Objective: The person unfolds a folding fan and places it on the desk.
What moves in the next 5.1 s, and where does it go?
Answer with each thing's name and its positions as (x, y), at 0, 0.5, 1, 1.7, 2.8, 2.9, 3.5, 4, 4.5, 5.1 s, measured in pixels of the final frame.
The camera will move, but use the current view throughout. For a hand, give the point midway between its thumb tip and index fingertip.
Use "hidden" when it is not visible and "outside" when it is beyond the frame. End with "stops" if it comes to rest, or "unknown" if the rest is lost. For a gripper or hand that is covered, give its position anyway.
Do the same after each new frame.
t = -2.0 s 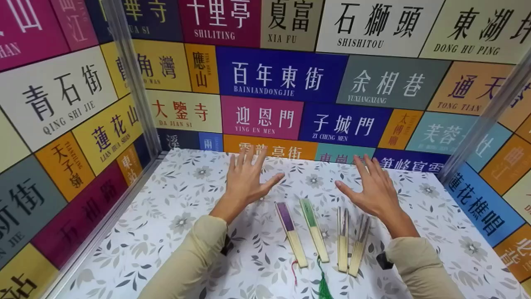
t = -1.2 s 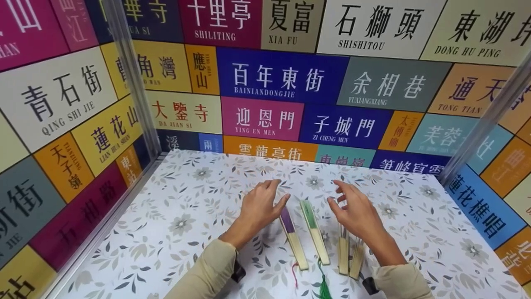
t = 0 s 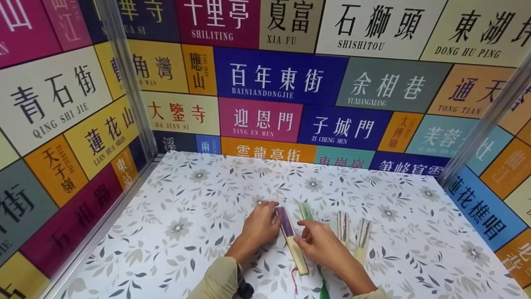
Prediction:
purple folding fan: (290, 238) (290, 237) (292, 229) (299, 196) (300, 192) (300, 192) (302, 191) (305, 188) (306, 185) (307, 183)
left hand: (284, 207) (284, 210) (288, 200) (299, 193) (302, 193) (302, 193) (300, 191) stops
right hand: (300, 226) (295, 241) (297, 232) (305, 207) (309, 206) (309, 206) (312, 205) (315, 204) stops

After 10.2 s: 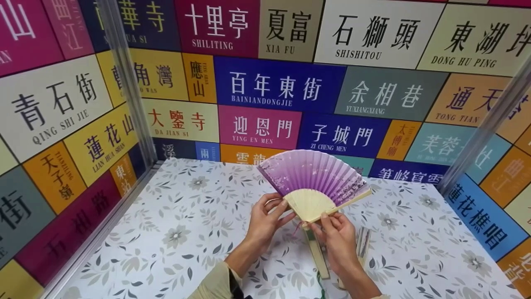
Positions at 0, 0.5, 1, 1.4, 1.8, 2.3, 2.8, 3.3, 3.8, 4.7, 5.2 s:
purple folding fan: (312, 185) (312, 184) (312, 184) (313, 183) (313, 183) (313, 183) (312, 183) (310, 184) (307, 182) (232, 175) (220, 178)
green folding fan: (315, 249) (315, 249) (315, 249) (315, 249) (315, 249) (315, 249) (315, 249) (315, 249) (315, 249) (311, 240) (309, 238)
left hand: (291, 195) (290, 195) (290, 195) (289, 196) (289, 196) (290, 195) (300, 202) (304, 208) (298, 201) (230, 186) (220, 188)
right hand: (327, 209) (328, 209) (329, 208) (330, 208) (331, 208) (333, 207) (332, 207) (332, 208) (328, 207) (317, 246) (320, 250)

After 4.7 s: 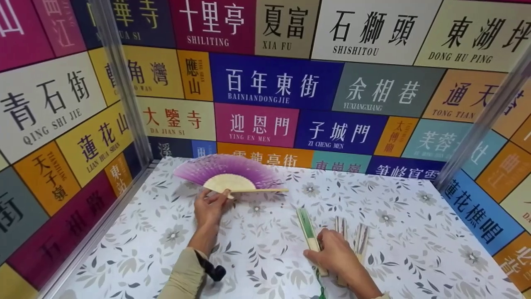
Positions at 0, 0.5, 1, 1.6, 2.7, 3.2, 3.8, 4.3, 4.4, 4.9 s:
purple folding fan: (230, 174) (217, 177) stops
green folding fan: (311, 238) (308, 237) (308, 236) (306, 209) (308, 191) (309, 191) stops
left hand: (228, 185) (217, 186) (220, 187) (277, 186) (309, 195) stops
right hand: (316, 244) (319, 247) (320, 245) (314, 219) (315, 204) (317, 204) (317, 204) (318, 204) stops

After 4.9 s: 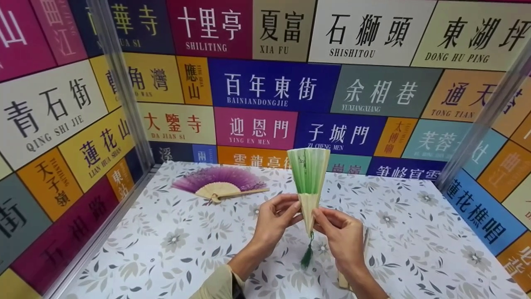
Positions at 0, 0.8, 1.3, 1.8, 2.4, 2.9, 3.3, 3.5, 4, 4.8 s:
right hand: (320, 205) (323, 204) (325, 206) (326, 206) (328, 206) (329, 206) stops

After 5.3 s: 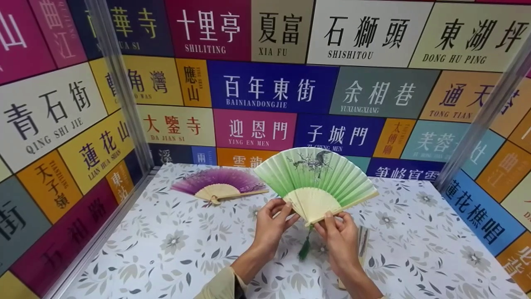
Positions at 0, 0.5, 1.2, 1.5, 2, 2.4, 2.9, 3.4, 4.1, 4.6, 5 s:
green folding fan: (314, 184) (314, 184) (315, 183) (315, 182) (315, 184) (314, 183) (312, 184) (302, 179) (296, 187) stops
pale bamboo folding fan: (341, 285) (341, 285) hidden hidden hidden hidden hidden hidden (340, 251) (335, 251) (317, 257)
left hand: (297, 198) (296, 199) (296, 200) (303, 204) (307, 208) (305, 207) (302, 205) (291, 197) (286, 193) stops
right hand: (332, 208) (333, 207) (334, 207) (336, 207) (335, 207) (335, 208) (331, 208) (325, 220) (340, 244) (339, 247) (322, 251)

